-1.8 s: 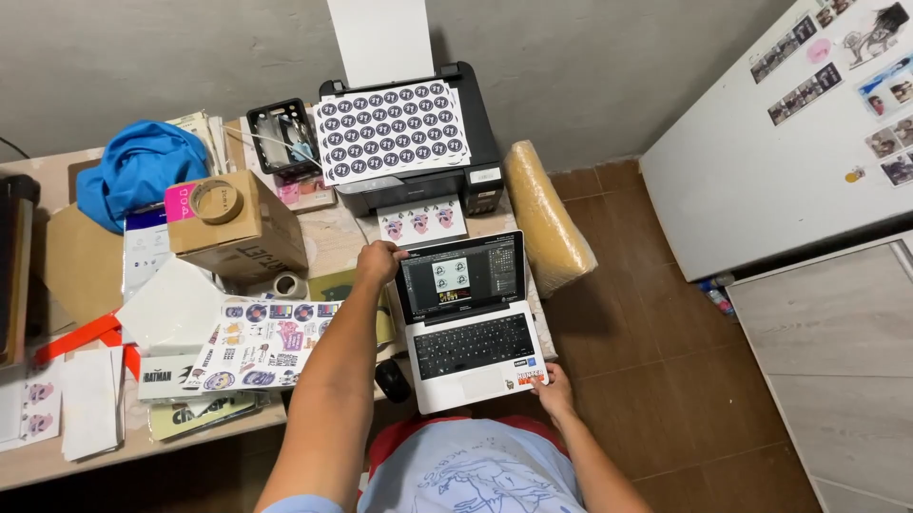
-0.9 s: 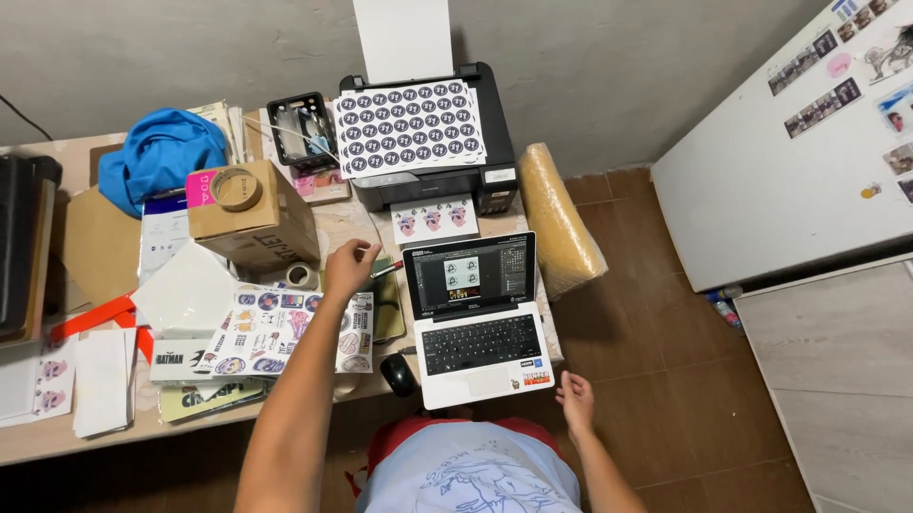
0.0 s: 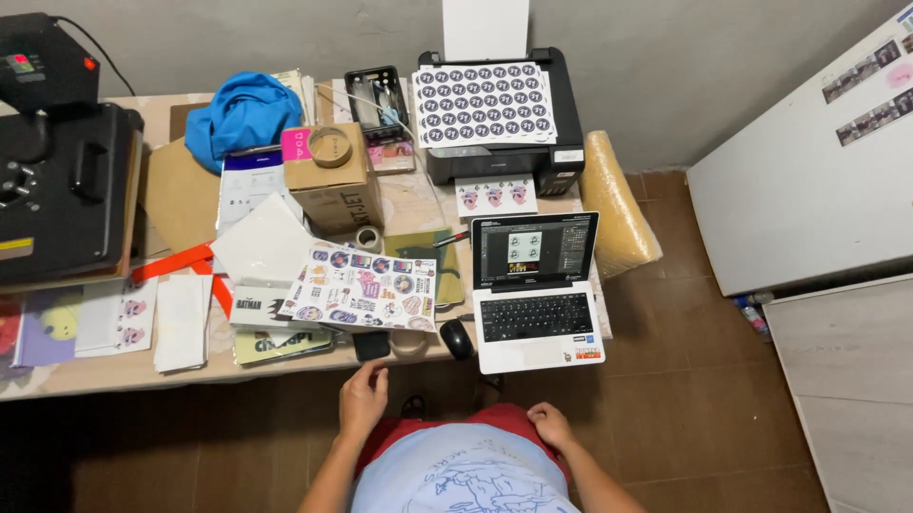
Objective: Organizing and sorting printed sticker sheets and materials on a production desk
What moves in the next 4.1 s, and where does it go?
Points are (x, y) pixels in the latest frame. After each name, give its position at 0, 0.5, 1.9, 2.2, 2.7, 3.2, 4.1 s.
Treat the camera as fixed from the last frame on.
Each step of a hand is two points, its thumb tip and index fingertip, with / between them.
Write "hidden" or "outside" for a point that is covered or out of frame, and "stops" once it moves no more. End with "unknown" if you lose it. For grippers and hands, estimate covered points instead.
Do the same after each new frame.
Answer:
red and black craft knife: (452, 238) (452, 238) (461, 243) (445, 242) (298, 224) (286, 180) (318, 155)
brown tape roll: (330, 147) (330, 147) (330, 147) (330, 147) (330, 147) (330, 147) (397, 154)
left hand: (383, 370)/(383, 361) (357, 365)/(357, 360) (442, 251)/(445, 247) (420, 241)/(427, 241) (298, 209)/(296, 205) (309, 182)/(296, 174) (322, 205)/(324, 129)
right hand: (529, 412)/(527, 416) (477, 410)/(476, 407) (519, 407)/(520, 416) (514, 390)/(515, 398) (449, 324)/(448, 319) (321, 197)/(337, 162) (386, 158)/(402, 170)

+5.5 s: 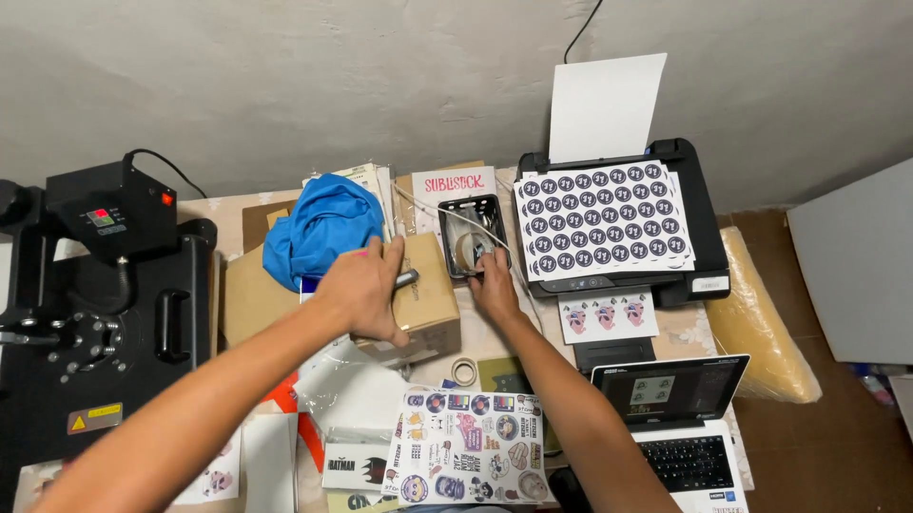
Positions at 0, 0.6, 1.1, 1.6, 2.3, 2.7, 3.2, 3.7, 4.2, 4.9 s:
red and black craft knife: (405, 278) (432, 64) (490, 111) (479, 131) (464, 136) (486, 125) (482, 118) (481, 132) (429, 191) (451, 333)
cardboard box with pink label: (414, 299) (434, 107) (481, 142) (473, 149) (459, 157) (479, 148) (478, 144) (478, 144) (467, 147) (467, 147)
brown tape roll: (472, 254) (470, 287) (468, 288) (465, 290) (460, 289) (461, 288) (466, 285) (469, 285) (493, 319) (496, 324)
left hand: (404, 349)/(399, 237) (439, 159)/(420, 20) (484, 169)/(487, 81) (466, 191)/(480, 100) (448, 190)/(469, 110) (475, 186)/(487, 97) (471, 174)/(495, 83) (472, 194)/(492, 101) (459, 207)/(438, 197) (466, 342)/(457, 329)
right hand: (473, 279)/(481, 269) (481, 301)/(482, 298) (473, 297)/(478, 294) (468, 296)/(473, 293) (462, 297)/(466, 289) (465, 293)/(469, 287) (473, 285)/(474, 283) (470, 287)/(474, 282) (491, 329)/(495, 315) (512, 352)/(516, 330)

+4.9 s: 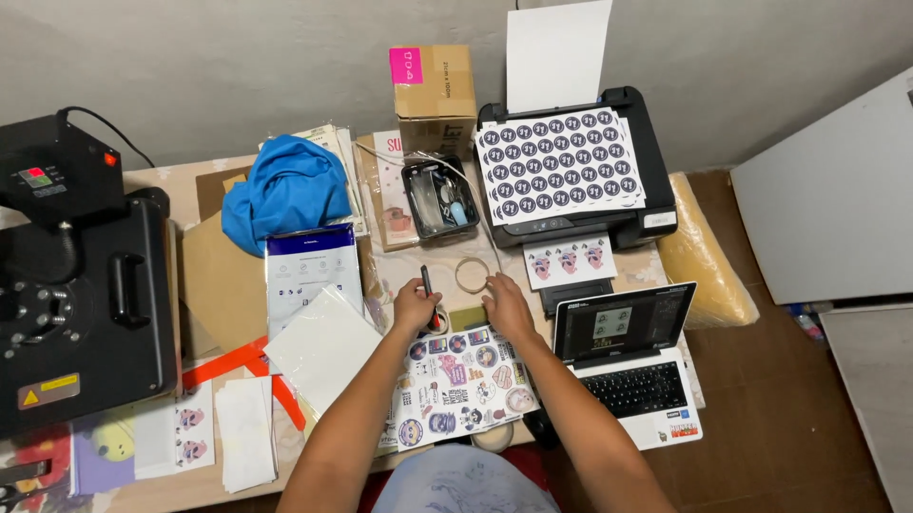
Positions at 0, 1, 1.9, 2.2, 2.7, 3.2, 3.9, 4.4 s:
red and black craft knife: (427, 286) (460, 272) stops
colorful assorted sticker sheets: (456, 388) (456, 388) (461, 376) (462, 375) (463, 376) (471, 358) (486, 354) (485, 359)
left hand: (442, 295)/(432, 284) (412, 337)/(412, 326) (408, 402)/(396, 399) (406, 408)/(393, 400) (419, 404)/(408, 396) (418, 382)/(397, 372) (326, 371)/(301, 382) (300, 345)/(282, 335)
right hand: (486, 299)/(489, 279) (541, 508)/(542, 494) (523, 391)/(526, 375) (528, 385)/(540, 369) (514, 376)/(523, 368) (533, 369)/(527, 343) (544, 369)/(557, 344) (544, 371)/(567, 347)

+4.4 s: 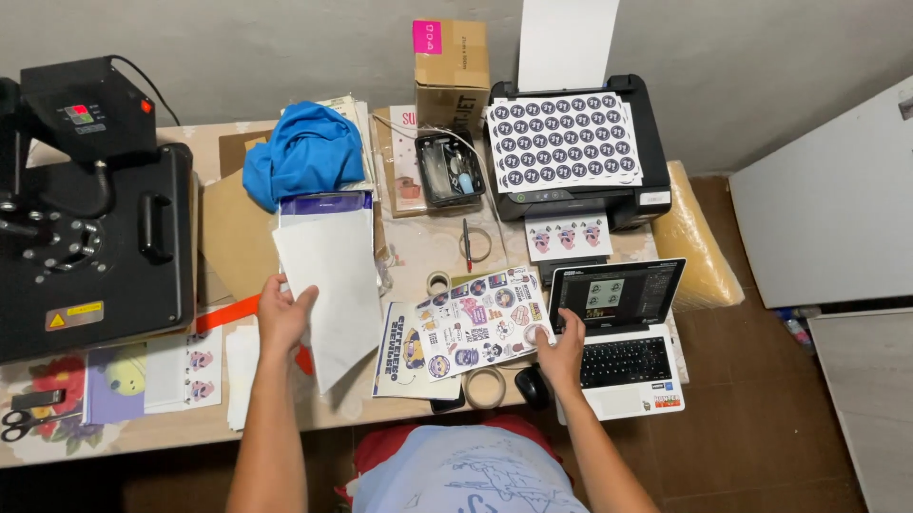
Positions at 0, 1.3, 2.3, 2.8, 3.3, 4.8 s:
white sheets in clear sleeve: (331, 292) (477, 303) (564, 142) (563, 143) (572, 135) (572, 135)
left hand: (312, 290)/(297, 280) (321, 272)/(386, 250) (506, 130)/(493, 133) (515, 138)/(492, 140) (441, 187)/(426, 185) (372, 361)/(371, 368)
right hand: (537, 333)/(560, 313) (554, 283)/(546, 263) (620, 125)/(627, 119) (616, 129)/(629, 117) (642, 175)/(652, 157) (523, 274)/(481, 302)

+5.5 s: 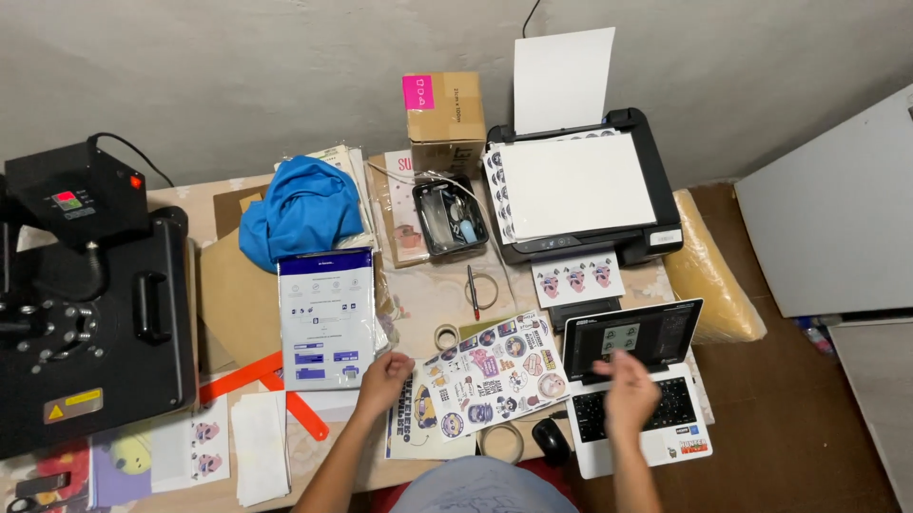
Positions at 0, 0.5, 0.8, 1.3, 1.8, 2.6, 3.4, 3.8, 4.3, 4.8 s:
blue and white paper pack: (328, 319) (328, 319) (328, 319) (319, 321) (321, 316) (323, 319) (334, 320) (342, 319) (214, 260) (382, 183)
left hand: (413, 363)/(410, 363) (416, 275)/(404, 267) (409, 254)/(397, 252) (404, 248)/(383, 250) (419, 235)/(389, 245) (408, 261)/(398, 264) (303, 325)/(273, 327) (315, 324)/(306, 318) (248, 232)/(235, 228) (348, 209)/(343, 206)
right hand: (638, 354)/(631, 350) (509, 412)/(506, 401) (522, 417)/(521, 407) (527, 414)/(525, 406) (531, 412)/(526, 402) (532, 417)/(530, 411) (492, 428)/(491, 420) (448, 458)/(450, 448) (461, 419)/(463, 409) (471, 348)/(473, 336)

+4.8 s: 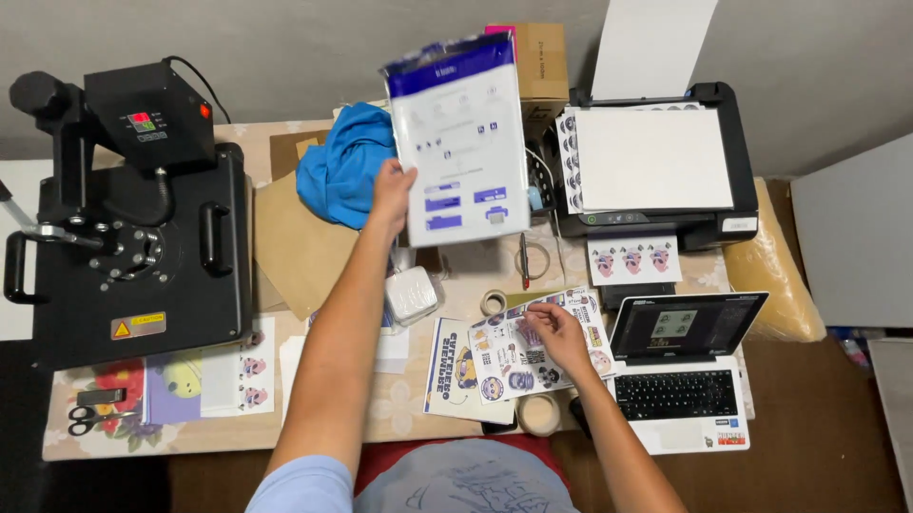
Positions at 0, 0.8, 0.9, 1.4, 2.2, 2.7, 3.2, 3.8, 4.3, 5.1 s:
blue and white paper pack: (458, 140) (484, 198) stops
blue cloth: (347, 164) (361, 155) (360, 146) outside (538, 51) stops
stack of plastic-wrapped paper packets: (410, 118) (410, 118) (410, 118) (410, 118) (410, 118) (387, 154) (392, 155) (395, 156) (390, 150) (396, 156)
left hand: (414, 165)/(408, 160) (362, 180)/(350, 165) (332, 163)/(334, 152) outside (475, 74)/(485, 8) (385, 168)/(346, 171) (396, 170)/(343, 166) (391, 166)/(345, 175) (378, 154)/(330, 157) (354, 174)/(354, 169)
right hand: (527, 318)/(528, 307) (527, 372)/(529, 360) (528, 370)/(528, 355) (501, 302)/(503, 288) (535, 358)/(535, 345) (528, 360)/(528, 349) (518, 353)/(518, 340) stops

